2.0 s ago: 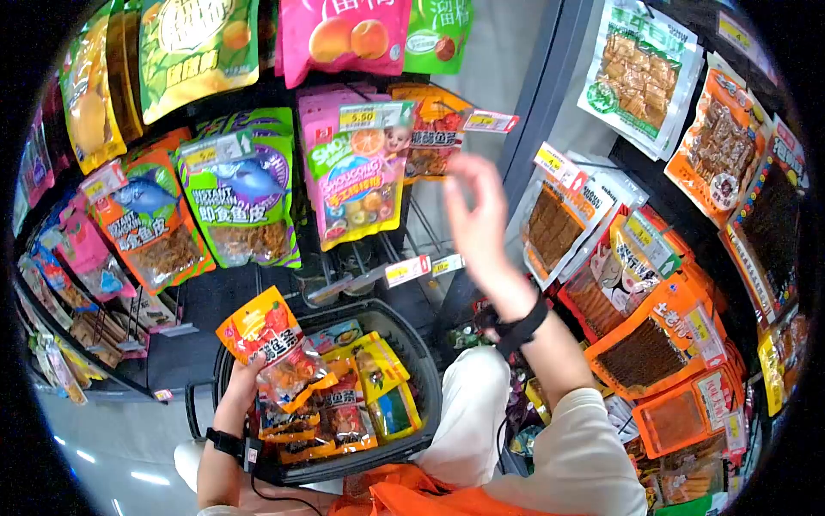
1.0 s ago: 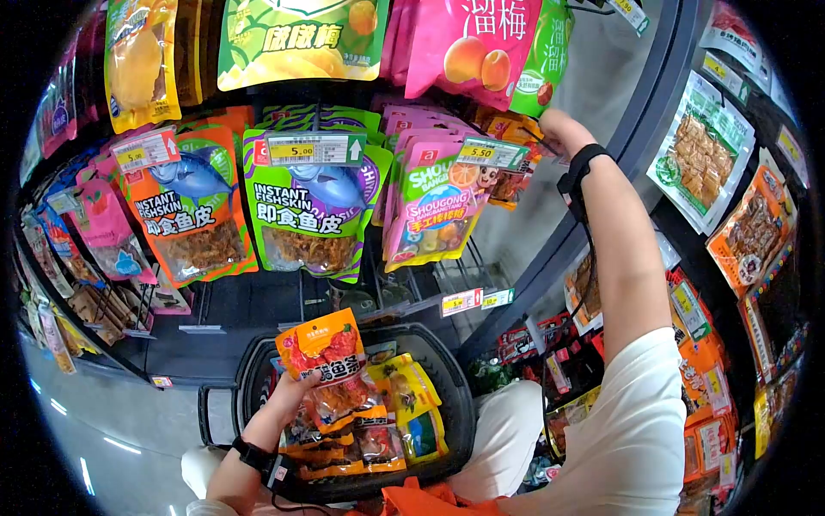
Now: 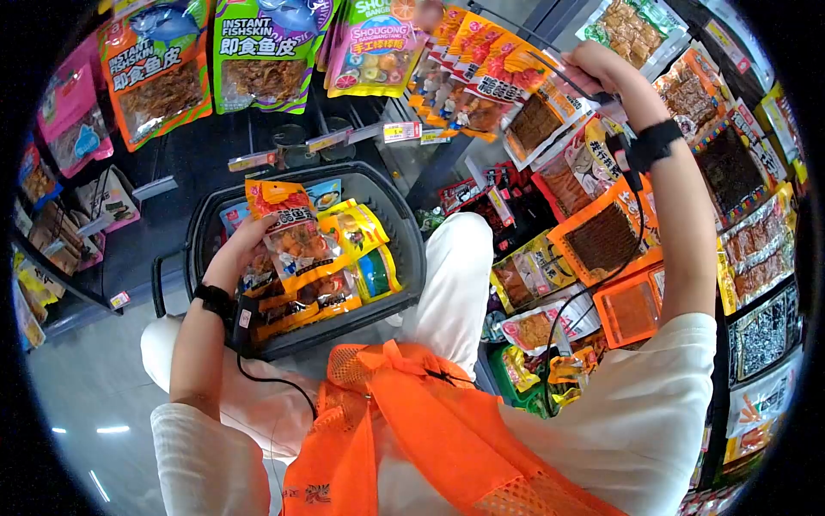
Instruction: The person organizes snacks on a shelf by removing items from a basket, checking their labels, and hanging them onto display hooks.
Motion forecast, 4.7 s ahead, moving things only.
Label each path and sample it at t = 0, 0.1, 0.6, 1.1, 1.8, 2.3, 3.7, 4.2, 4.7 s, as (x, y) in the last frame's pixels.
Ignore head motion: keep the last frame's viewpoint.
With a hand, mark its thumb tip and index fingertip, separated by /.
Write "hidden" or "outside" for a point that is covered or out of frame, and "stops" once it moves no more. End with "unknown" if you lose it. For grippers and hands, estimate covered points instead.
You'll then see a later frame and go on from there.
metal display hook with orange snack packets: (487, 75) (498, 78) (517, 117) (402, 142) (254, 166) (241, 144) (212, 159) (216, 170) (217, 180)
orange fish snack packet: (291, 232) (281, 243) (296, 249) (296, 249) (296, 249) (296, 249) (360, 126) (340, 130) (355, 120)
left hand: (276, 212)/(281, 213) (272, 220)/(276, 219) (249, 210)/(237, 203) (247, 101)/(259, 67) (249, 89)/(246, 96) (238, 63)/(223, 80) (190, 93)/(183, 107) (187, 106)/(180, 122) (190, 115)/(184, 134)
right hand: (558, 53)/(559, 70) (575, 58)/(574, 72) (634, 116)/(628, 132) (529, 134)/(521, 145) (354, 82)/(359, 93) (380, 174)/(376, 165) (371, 156)/(366, 140) (356, 164)/(352, 144) (366, 156)/(364, 135)

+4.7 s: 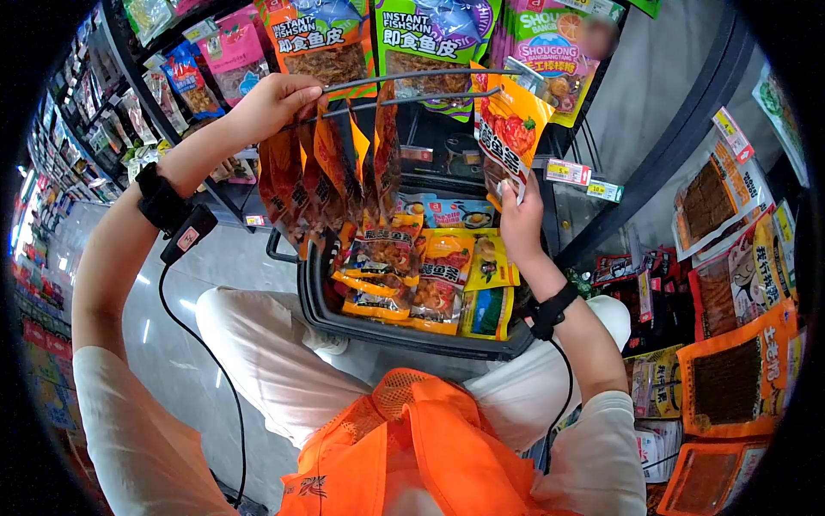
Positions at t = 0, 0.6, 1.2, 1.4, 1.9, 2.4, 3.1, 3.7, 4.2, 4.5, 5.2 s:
metal display hook with orange snack packets: (342, 152) (342, 157) (354, 158) (357, 154) (328, 141) (312, 160) (371, 101) (400, 128) (406, 139) (426, 126) (402, 116)
orange fish snack packet: (508, 139) (483, 145) (437, 158) (428, 146) (391, 131) (371, 159) (428, 120) (471, 140) (464, 164) (509, 159) (414, 140)
orange fish snack packet: (382, 252) (382, 252) (382, 252) (382, 252) (382, 252) (382, 252) (382, 252) (390, 250) (425, 250) (417, 302) (488, 177)
left hand: (319, 87)/(315, 102) (327, 91)/(319, 102) (339, 90)/(333, 105) (335, 83)/(334, 96) (301, 70)/(297, 76) (286, 96)/(286, 107) (365, 195)/(379, 190) (390, 243)/(364, 222) (404, 257)/(401, 245) (383, 278)/(390, 270) (456, 210)/(461, 206)
right hand: (508, 181)/(513, 158) (500, 189)/(501, 154) (453, 207)/(450, 162) (435, 217)/(449, 174) (392, 254)/(410, 227) (413, 117)/(407, 93) (475, 58)/(485, 70) (519, 55)/(522, 66) (512, 92)/(515, 103) (519, 76)/(523, 94) (531, 68)/(534, 87)

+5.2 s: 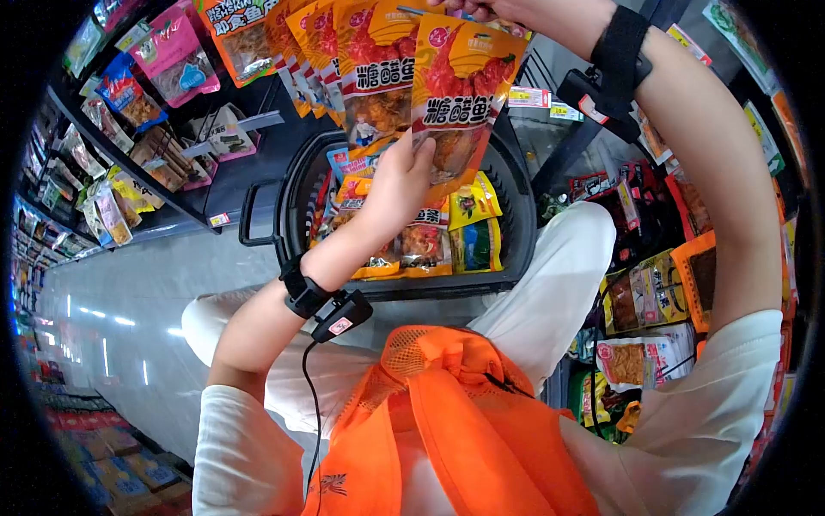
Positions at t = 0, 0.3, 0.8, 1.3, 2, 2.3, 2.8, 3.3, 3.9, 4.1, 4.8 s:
metal display hook with orange snack packets: (361, 58) (359, 53) (373, 47) (360, 55) (394, 81) (404, 78) (394, 69) (382, 61) (373, 52) (370, 54) (359, 59)
orange fish snack packet: (380, 75) (393, 64) (408, 67) hidden hidden hidden hidden hidden hidden hidden hidden
orange fish snack packet: (460, 101) (464, 96) (465, 101) (419, 86) (455, 100) (464, 108) (459, 100) (440, 84) (427, 69) (422, 64) (408, 80)
orange fish snack packet: (351, 206) (351, 206) (351, 206) (351, 206) (351, 206) (361, 203) (341, 198) (299, 161) (440, 131) (446, 122) (431, 115)
left hand: (434, 137)/(438, 134) (443, 130)/(447, 125) (444, 135)/(451, 126) (402, 118)/(406, 113) (367, 207)/(354, 200) (366, 217)/(340, 207) (351, 198)/(350, 200) (376, 201)/(378, 194) (411, 136)/(416, 131) (432, 131)/(436, 125) (434, 123)/(431, 128)
right hand: outside/(492, 11) outside/(475, 6) outside (437, 1)/(443, 17) (481, 11)/(487, 28) (489, 19)/(494, 40) (482, 14)/(483, 32) (474, 6)/(467, 17) (460, 11)/(458, 19) (458, 7)/(452, 17) (434, 8)/(427, 19)

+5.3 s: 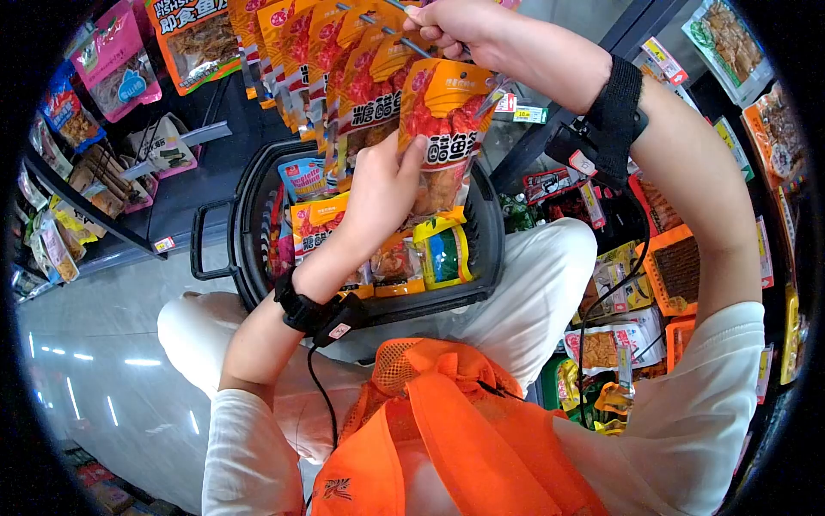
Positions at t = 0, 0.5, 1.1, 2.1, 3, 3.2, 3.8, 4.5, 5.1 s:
metal display hook with orange snack packets: (329, 71) (315, 70) (308, 73) (300, 72) (327, 65) (325, 66) (322, 63) (293, 72) (284, 75)
orange fish snack packet: (374, 103) (363, 96) (363, 103) (336, 109) hidden hidden hidden hidden hidden
orange fish snack packet: (442, 135) (426, 136) (424, 141) (396, 142) (428, 150) (421, 150) (408, 153) (389, 152) (367, 150)
left hand: (422, 137)/(419, 134) (403, 124)/(390, 140) (403, 132)/(404, 110) (366, 130)/(369, 104) (384, 150)/(382, 117) (376, 149)/(376, 115) (370, 141)/(366, 109) (344, 120)/(344, 106) (356, 129)/(377, 115)
right hand: (419, 12)/(411, 28) (406, 16)/(404, 33) (394, 17)/(396, 38) (383, 22)/(382, 41) (396, 20)/(387, 36) (392, 21)/(382, 36) (388, 23)/(380, 40) (361, 42)/(355, 62) (350, 46)/(348, 64)

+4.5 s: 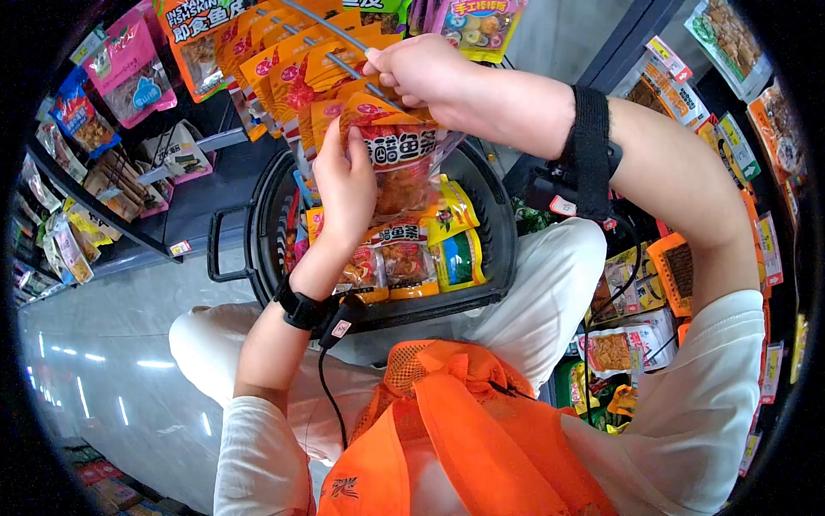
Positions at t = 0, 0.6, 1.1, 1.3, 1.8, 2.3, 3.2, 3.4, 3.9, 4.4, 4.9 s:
metal display hook with orange snack packets: (307, 80) (298, 83) (358, 75) (364, 78) (380, 88) (352, 73) (316, 73) (306, 65) (256, 79) (274, 101) (269, 118)
orange fish snack packet: (400, 155) (381, 153) (419, 167) (387, 201) (326, 234) (326, 234) (302, 271) (346, 189) (465, 87) (455, 99) (443, 108)
left hand: (357, 125)/(357, 112) (368, 134)/(389, 121) (397, 166)/(407, 140) (360, 168)/(364, 152) (253, 68)/(253, 32) outside outside/(239, 1) outside/(225, 8) (172, 25)/(176, 22) (188, 47)/(191, 42) (195, 51)/(200, 48)
right hand: (371, 50)/(366, 70) (361, 55)/(359, 72) (405, 38)/(401, 54) (427, 19)/(434, 39) (468, 2)/(481, 16) outside (332, 238)/(311, 236) (377, 182)/(364, 176) (469, 55)/(448, 64) (455, 60)/(435, 74) (440, 76)/(429, 90)

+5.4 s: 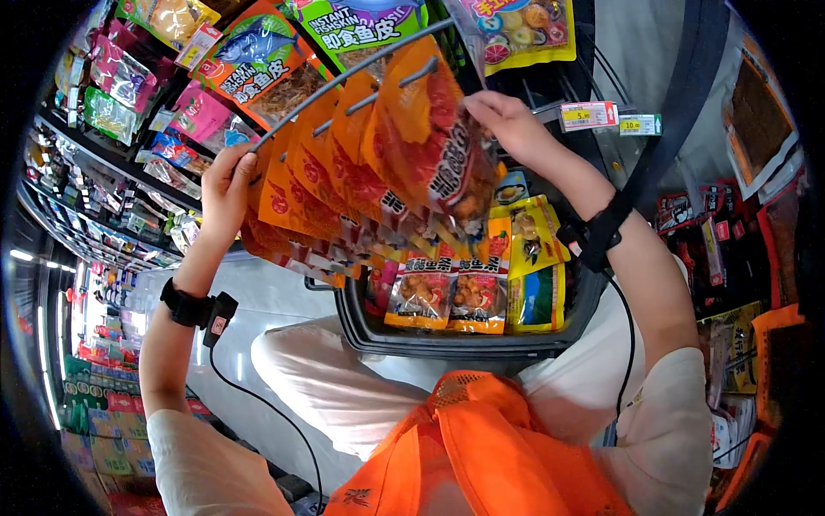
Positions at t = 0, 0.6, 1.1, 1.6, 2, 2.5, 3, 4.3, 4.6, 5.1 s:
metal display hook with orange snack packets: (342, 181) (301, 180) (293, 205) (313, 191) (328, 199) (309, 209) (332, 199) (330, 200) (333, 205) (311, 164)
orange fish snack packet: (436, 144) (367, 131) (356, 169) (381, 154) (407, 165) hidden hidden hidden hidden hidden
orange fish snack packet: (480, 281) (480, 281) (475, 233) (511, 138) (499, 159) (470, 182) (474, 166) (479, 169) (453, 174) (400, 89)
left hand: (251, 153)/(254, 147) (208, 167)/(212, 158) (202, 196)/(204, 188) (222, 179)/(225, 173) (234, 181)/(237, 173) (241, 175)/(241, 168) (246, 170)/(248, 161) (247, 178)/(248, 169) (248, 179)/(251, 171) (227, 168)/(236, 163)
right hand: (463, 107)/(460, 114) (485, 233)/(488, 229) (480, 236)/(482, 226) (510, 122)/(504, 124) (497, 122)/(487, 118) (492, 145)/(484, 142) (492, 135)/(485, 133) (497, 133)/(493, 136) (484, 142)/(478, 142) (482, 134)/(487, 124)

